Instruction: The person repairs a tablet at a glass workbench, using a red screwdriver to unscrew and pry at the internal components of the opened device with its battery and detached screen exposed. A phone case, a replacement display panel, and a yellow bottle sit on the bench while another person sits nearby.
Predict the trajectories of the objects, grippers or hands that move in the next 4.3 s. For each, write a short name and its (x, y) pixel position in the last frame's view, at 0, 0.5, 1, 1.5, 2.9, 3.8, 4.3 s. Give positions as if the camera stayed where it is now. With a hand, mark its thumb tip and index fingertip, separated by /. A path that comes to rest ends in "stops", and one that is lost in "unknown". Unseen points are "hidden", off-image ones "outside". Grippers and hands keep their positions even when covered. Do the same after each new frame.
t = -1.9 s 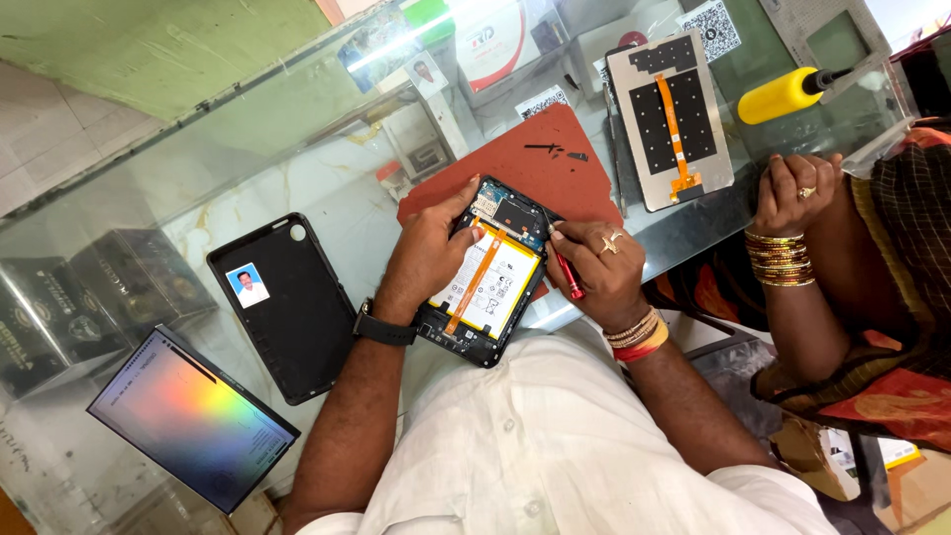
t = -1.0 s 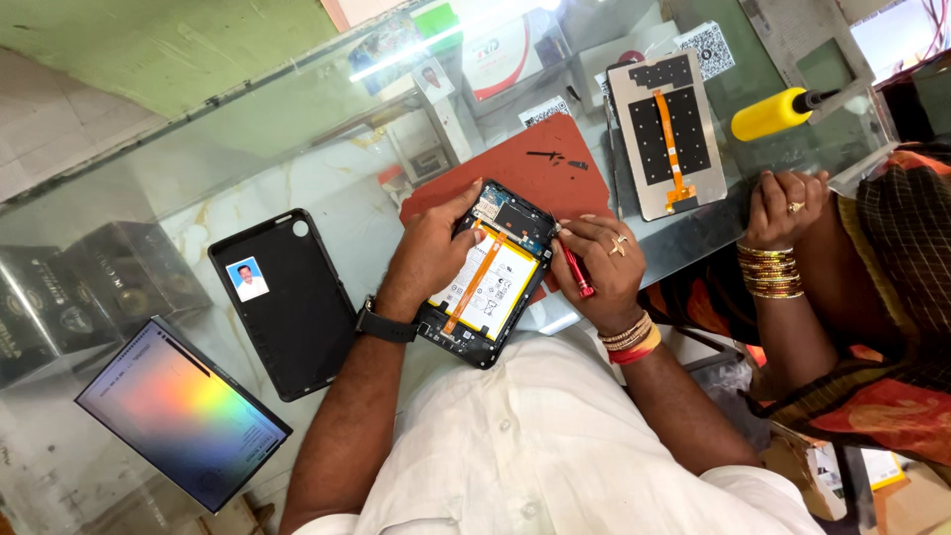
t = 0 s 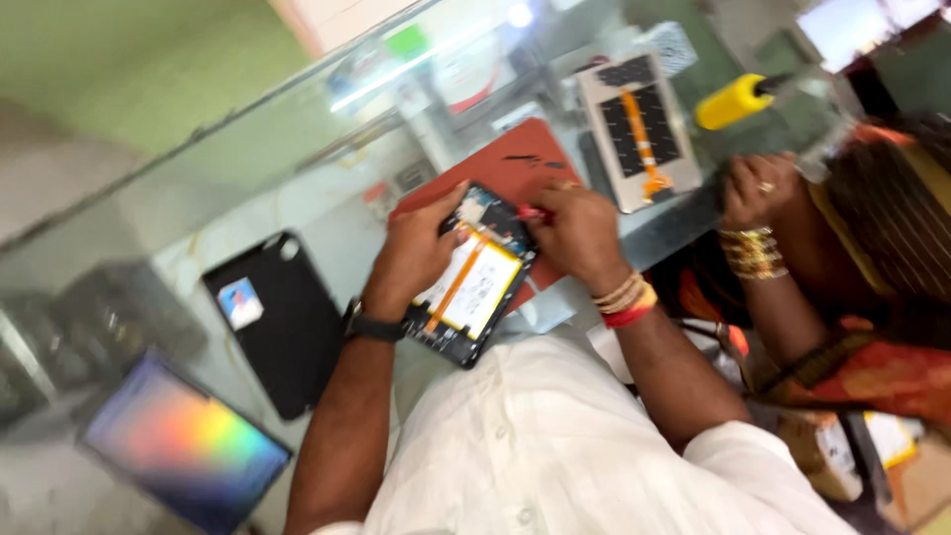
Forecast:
red screwdriver: (530, 215) (501, 226) (564, 213) (604, 218) (528, 218) (522, 225) (563, 222)
right hand: (526, 211)/(529, 205) (523, 224)/(532, 217) (560, 217)/(558, 208) (582, 207)/(570, 219) (507, 209)/(510, 196) (501, 212)/(504, 202) (542, 206)/(546, 190)

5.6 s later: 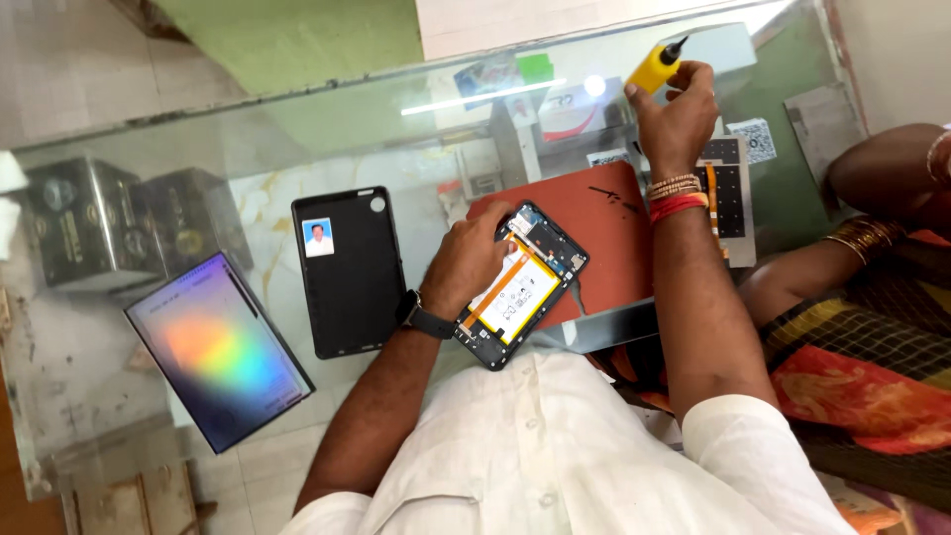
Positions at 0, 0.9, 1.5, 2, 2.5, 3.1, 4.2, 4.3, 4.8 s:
yellow bottle with black nozzle: (655, 70) (656, 231) (607, 224) (588, 218) (584, 215) (579, 210) (592, 223) (596, 222) (703, 123)
left hand: (512, 244)/(512, 209) (498, 238)/(491, 199) (499, 245)/(499, 198) stops
right hand: (622, 70)/(680, 48) (637, 257)/(661, 233) (596, 247)/(607, 211) (584, 244)/(589, 207) (582, 240)/(586, 202) (579, 232)/(582, 196) (590, 244)/(596, 208) (595, 242)/(601, 206) (675, 130)/(723, 100)

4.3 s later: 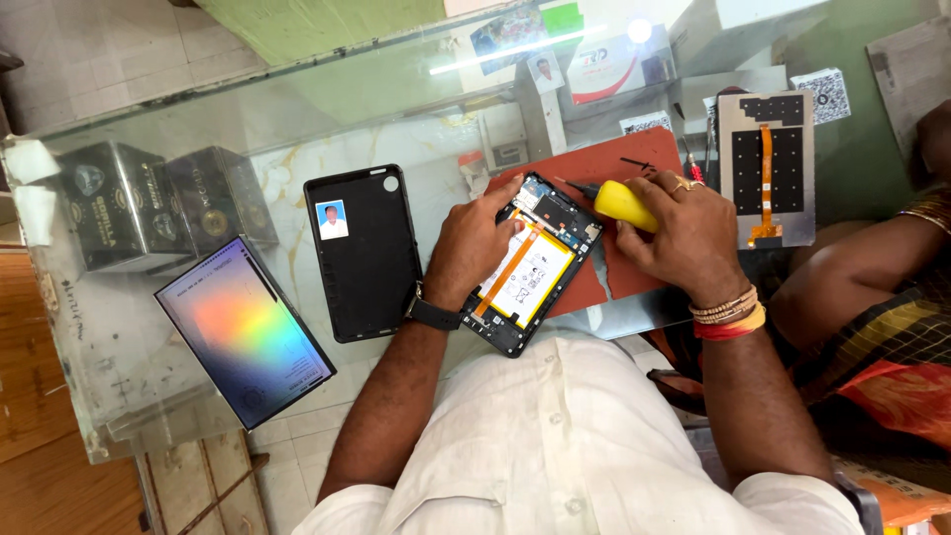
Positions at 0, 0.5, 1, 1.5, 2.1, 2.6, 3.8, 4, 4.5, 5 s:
red screwdriver: (694, 168) (694, 168) (694, 168) (695, 184) (684, 215) (668, 212) (597, 221) (598, 223) (590, 231) (598, 222)
yellow bottle with black nozzle: (624, 204) (749, 84) (738, 63) stops
right hand: (623, 222)/(632, 182) (723, 92)/(784, 53) (700, 80)/(769, 37) (697, 209)/(716, 205) (693, 221)/(708, 216) (641, 203)/(647, 202) (574, 208)/(580, 199) stops

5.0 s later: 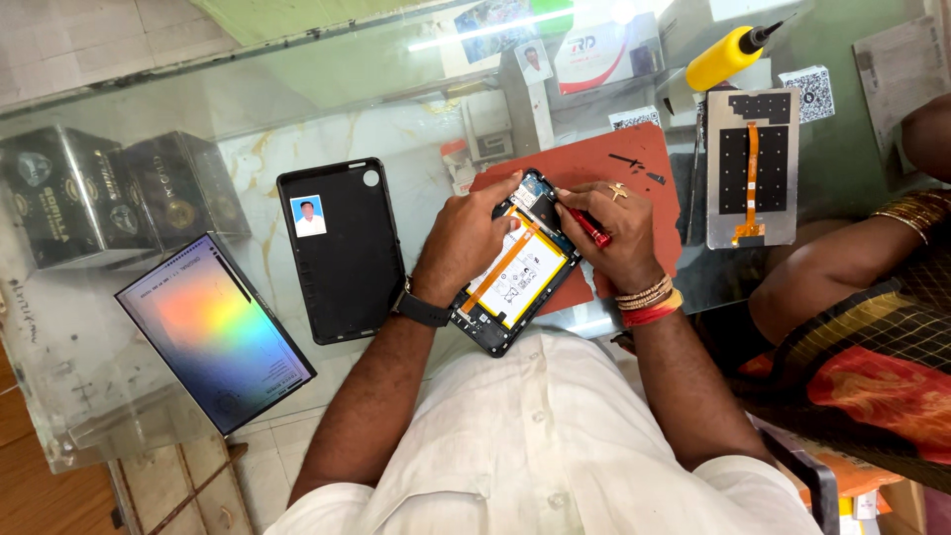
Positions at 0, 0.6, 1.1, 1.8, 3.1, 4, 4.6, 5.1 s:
left hand: (517, 221)/(520, 171) (515, 224)/(518, 177) (513, 225)/(516, 179) (514, 222)/(517, 173) (513, 220)/(516, 173) (515, 221)/(507, 187) stops

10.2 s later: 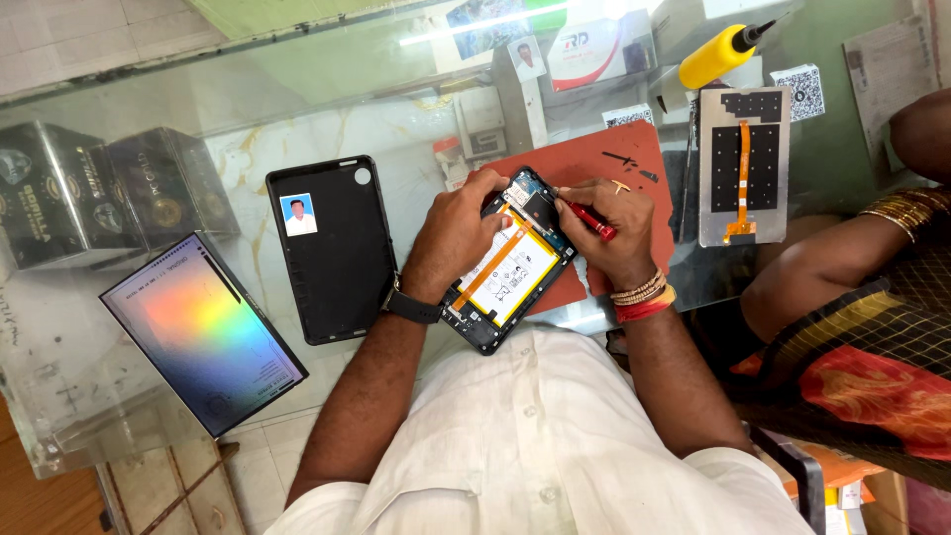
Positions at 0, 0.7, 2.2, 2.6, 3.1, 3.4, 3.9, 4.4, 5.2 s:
red screwdriver: (588, 218) (568, 236) (537, 242) (540, 238) (539, 239) (538, 235) (541, 240) (541, 235) (544, 226)
right hand: (561, 203)/(564, 195) (544, 209)/(553, 202) (523, 214)/(531, 203) (527, 213)/(533, 202) (526, 213)/(532, 202) (524, 208)/(533, 199) (526, 211)/(535, 208) (528, 207)/(534, 198) (524, 203)/(532, 193)

